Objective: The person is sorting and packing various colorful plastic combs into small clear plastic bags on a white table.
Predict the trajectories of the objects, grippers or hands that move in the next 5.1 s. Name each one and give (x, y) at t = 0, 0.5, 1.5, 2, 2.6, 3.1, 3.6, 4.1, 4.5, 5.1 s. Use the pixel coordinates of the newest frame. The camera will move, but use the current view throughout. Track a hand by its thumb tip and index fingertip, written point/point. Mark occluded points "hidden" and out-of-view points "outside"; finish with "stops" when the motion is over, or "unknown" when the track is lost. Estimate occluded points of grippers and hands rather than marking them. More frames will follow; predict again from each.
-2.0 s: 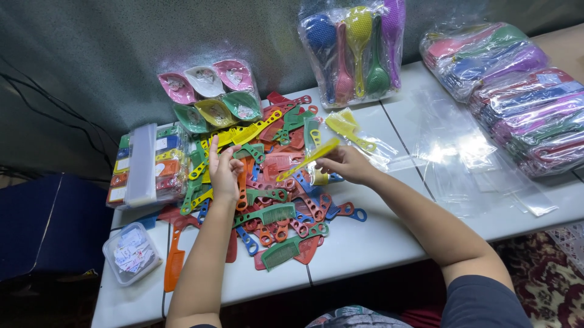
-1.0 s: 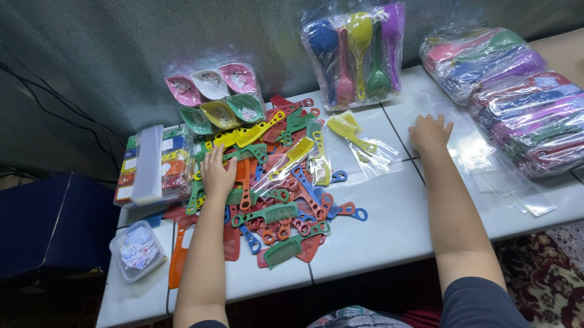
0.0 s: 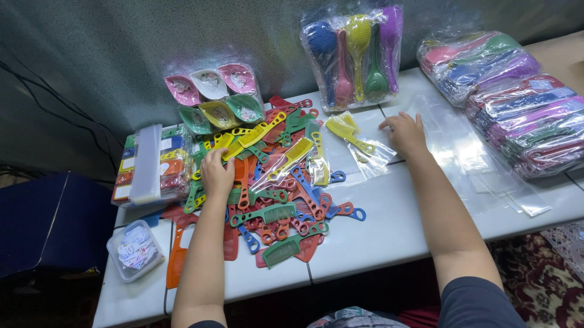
yellow comb: (235, 149) (228, 143) (250, 136) (251, 142) (280, 167) (262, 164) (257, 165) (258, 165) (260, 165) (274, 164)
small clear plastic bag: (411, 128) (410, 124) (394, 112) (353, 118) (316, 144) (302, 161) (301, 163) (302, 166) (301, 166) (307, 169)
left hand: (231, 158)/(227, 150) (221, 159)/(224, 149) (253, 167)/(250, 157) (263, 161)/(266, 165) (310, 193)/(295, 189) (296, 183)/(285, 182) (294, 182)/(283, 180) (293, 181)/(282, 178) (295, 181)/(285, 180) (299, 182)/(297, 180)
right hand: (391, 130)/(381, 127) (383, 129)/(400, 120) (390, 117)/(395, 101) (368, 114)/(371, 105) (327, 152)/(337, 138) (319, 162)/(325, 148) (313, 169)/(320, 156) (308, 178)/(313, 171) (315, 170)/(315, 165) (310, 177)/(303, 172)

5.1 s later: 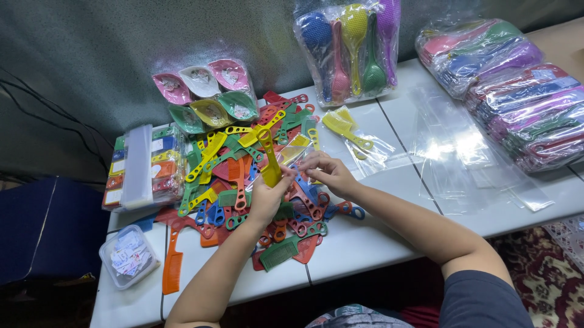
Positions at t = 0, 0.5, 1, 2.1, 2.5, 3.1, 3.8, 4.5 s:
yellow comb: (269, 158) (273, 157) (247, 150) (268, 155) (270, 159) (257, 155) (287, 190) (280, 186)
small clear plastic bag: (303, 162) (302, 165) (297, 193) (327, 183) (323, 182) (327, 179) (337, 175) (344, 174)
left hand: (295, 175)/(293, 173) (295, 174)/(292, 164) (281, 166)/(272, 155) (293, 175)/(290, 169) (292, 173)/(291, 170) (258, 163)/(273, 156) (280, 180)/(297, 168) (289, 182)/(283, 153)
right hand: (306, 170)/(299, 165) (308, 171)/(300, 172) (295, 195)/(292, 158) (304, 163)/(301, 165) (300, 169)/(299, 171) (305, 160)/(305, 162) (314, 150)/(312, 153) (311, 156)/(309, 160)

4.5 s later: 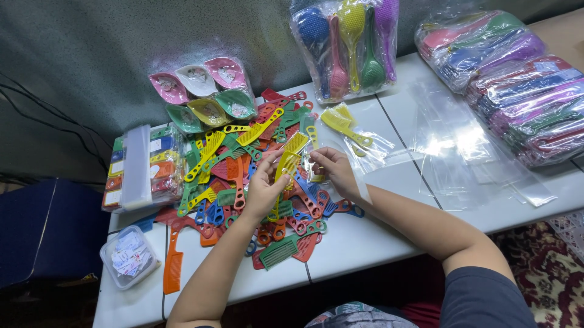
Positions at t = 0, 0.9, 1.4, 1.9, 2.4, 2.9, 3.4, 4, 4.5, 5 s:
yellow comb: (280, 182) (282, 184) (287, 186) (286, 185) (286, 185) (284, 187) (285, 186) (301, 154) (308, 162) (304, 163)
small clear plastic bag: (345, 169) (334, 163) (332, 164) (337, 161) (336, 159) (337, 151) (338, 146) (338, 138) (336, 154) (328, 166)
left hand: (289, 178)/(283, 150) (289, 178)/(283, 150) (296, 180)/(292, 153) (296, 182)/(297, 155) (295, 180)/(290, 155) (293, 181)/(291, 162) (295, 180)/(292, 157) (286, 171)/(285, 163) (287, 173)/(289, 167) (273, 165)/(264, 154)
right hand: (311, 152)/(309, 157) (311, 156)/(308, 159) (308, 158)/(306, 159) (309, 159)/(307, 157) (307, 162)/(305, 156) (312, 164)/(310, 157) (307, 167)/(305, 161) (318, 145)/(317, 139) (297, 178)/(303, 169) (310, 181)/(306, 149)

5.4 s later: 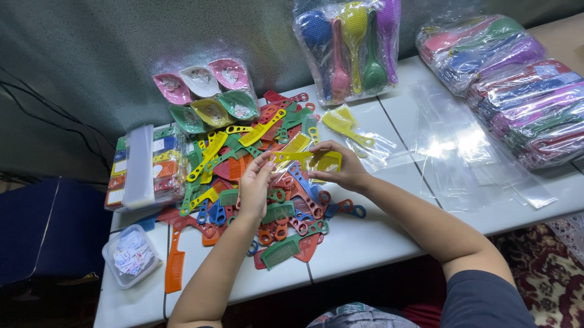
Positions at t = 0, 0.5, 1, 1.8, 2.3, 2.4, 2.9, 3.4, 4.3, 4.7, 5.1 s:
yellow comb in clear bag: (294, 147) (294, 147) (294, 147) (294, 147) (294, 147) (294, 147) (294, 147) (294, 147) (294, 147) (294, 147) (282, 158)
yellow comb: (308, 159) (331, 164) (331, 167) (343, 176) (348, 172) (348, 170) (329, 135) (340, 125) (284, 188) (280, 192) (268, 191)
small clear plastic bag: (327, 162) (327, 164) (327, 167) (335, 176) (341, 173) (341, 171) (323, 140) (334, 131) (282, 192) (278, 196) (266, 196)
left hand: (272, 164)/(270, 153) (276, 167)/(272, 147) (284, 172)/(270, 145) (291, 176)/(277, 150) (292, 177)/(286, 153) (294, 179)/(289, 154) (284, 168)/(280, 148) (270, 162)/(274, 153) (283, 166)/(287, 171) (283, 173)/(283, 175) (270, 174)/(269, 174)
right hand: (312, 174)/(313, 149) (305, 178)/(306, 155) (304, 177)/(305, 157) (301, 186)/(299, 167) (301, 189)/(298, 170) (301, 186)/(297, 166) (323, 143)/(324, 140) (336, 130)/(334, 132) (316, 165)/(320, 150) (317, 168)/(318, 147) (328, 148)/(328, 125)

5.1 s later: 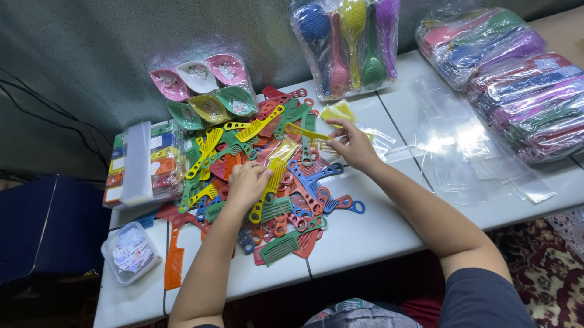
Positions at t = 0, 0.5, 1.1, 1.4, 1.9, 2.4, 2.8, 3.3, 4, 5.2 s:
yellow comb in clear bag: (281, 155) (284, 159) (291, 159) (293, 161) (301, 156) (336, 145) (317, 166) (337, 144) (322, 156) (296, 167)
yellow comb: (267, 189) (263, 185) (264, 186) (266, 185) (280, 182) (271, 184) (285, 189) (281, 180) (286, 168) (293, 168)
small clear plastic bag: (266, 193) (260, 189) (261, 192) (264, 192) (279, 188) (269, 189) (284, 193) (279, 186) (288, 174) (291, 168)
yellow comb in clear bag: (312, 135) (317, 129) (314, 162) (309, 164) (309, 164) (309, 164) (296, 171) (299, 155) (289, 166) (295, 168)
left hand: (270, 171)/(269, 172) (264, 170)/(269, 173) (263, 164)/(272, 170) (265, 166)/(274, 170) (274, 164)/(282, 167) (270, 174)/(279, 168) (286, 181)/(286, 175) (278, 167)/(283, 161) (279, 164)/(282, 163) (297, 175)/(296, 168)
right hand: (328, 144)/(328, 122) (337, 128)/(338, 115) (329, 131)/(327, 127) (324, 136)/(322, 126) (324, 144)/(309, 156) (340, 128)/(335, 137) (312, 152)/(317, 165) (336, 126)/(316, 136) (312, 143)/(303, 146) (311, 155)/(299, 170)

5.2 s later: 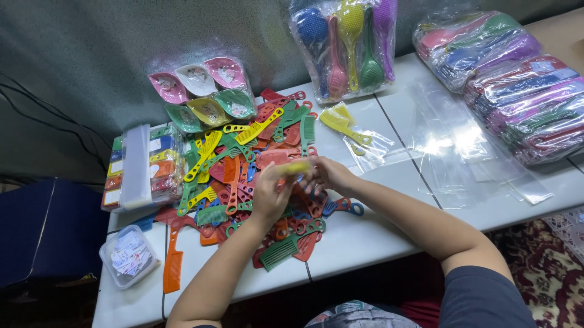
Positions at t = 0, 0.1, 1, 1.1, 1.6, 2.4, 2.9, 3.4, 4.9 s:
yellow comb in clear bag: (295, 169) (281, 163) (300, 170) (299, 168) (283, 163) (289, 164) (295, 169) (330, 127) (384, 114)
yellow comb: (292, 169) (278, 162) (288, 168) (288, 165) (281, 163) (288, 164) (293, 170) (329, 127) (383, 114)
small clear plastic bag: (290, 169) (276, 160) (287, 163) (287, 161) (280, 160) (286, 161) (298, 178) (330, 130) (388, 122)
yellow comb in clear bag: (294, 169) (279, 162) (291, 170) (291, 167) (282, 164) (289, 165) (294, 170) (329, 128) (384, 115)
left hand: (296, 177)/(295, 169) (283, 170)/(287, 170) (298, 185)/(291, 165) (298, 182)/(296, 161) (292, 177)/(288, 159) (298, 175)/(276, 150) (293, 179)/(304, 168) (282, 167)/(270, 137) (314, 242)/(317, 187)
right hand: (310, 156)/(298, 171) (313, 154)/(297, 158) (294, 184)/(287, 163) (298, 187)/(291, 166) (296, 181)/(296, 150) (299, 178)/(292, 172) (304, 161)/(293, 165) (331, 136)/(330, 129) (273, 114)/(278, 97)

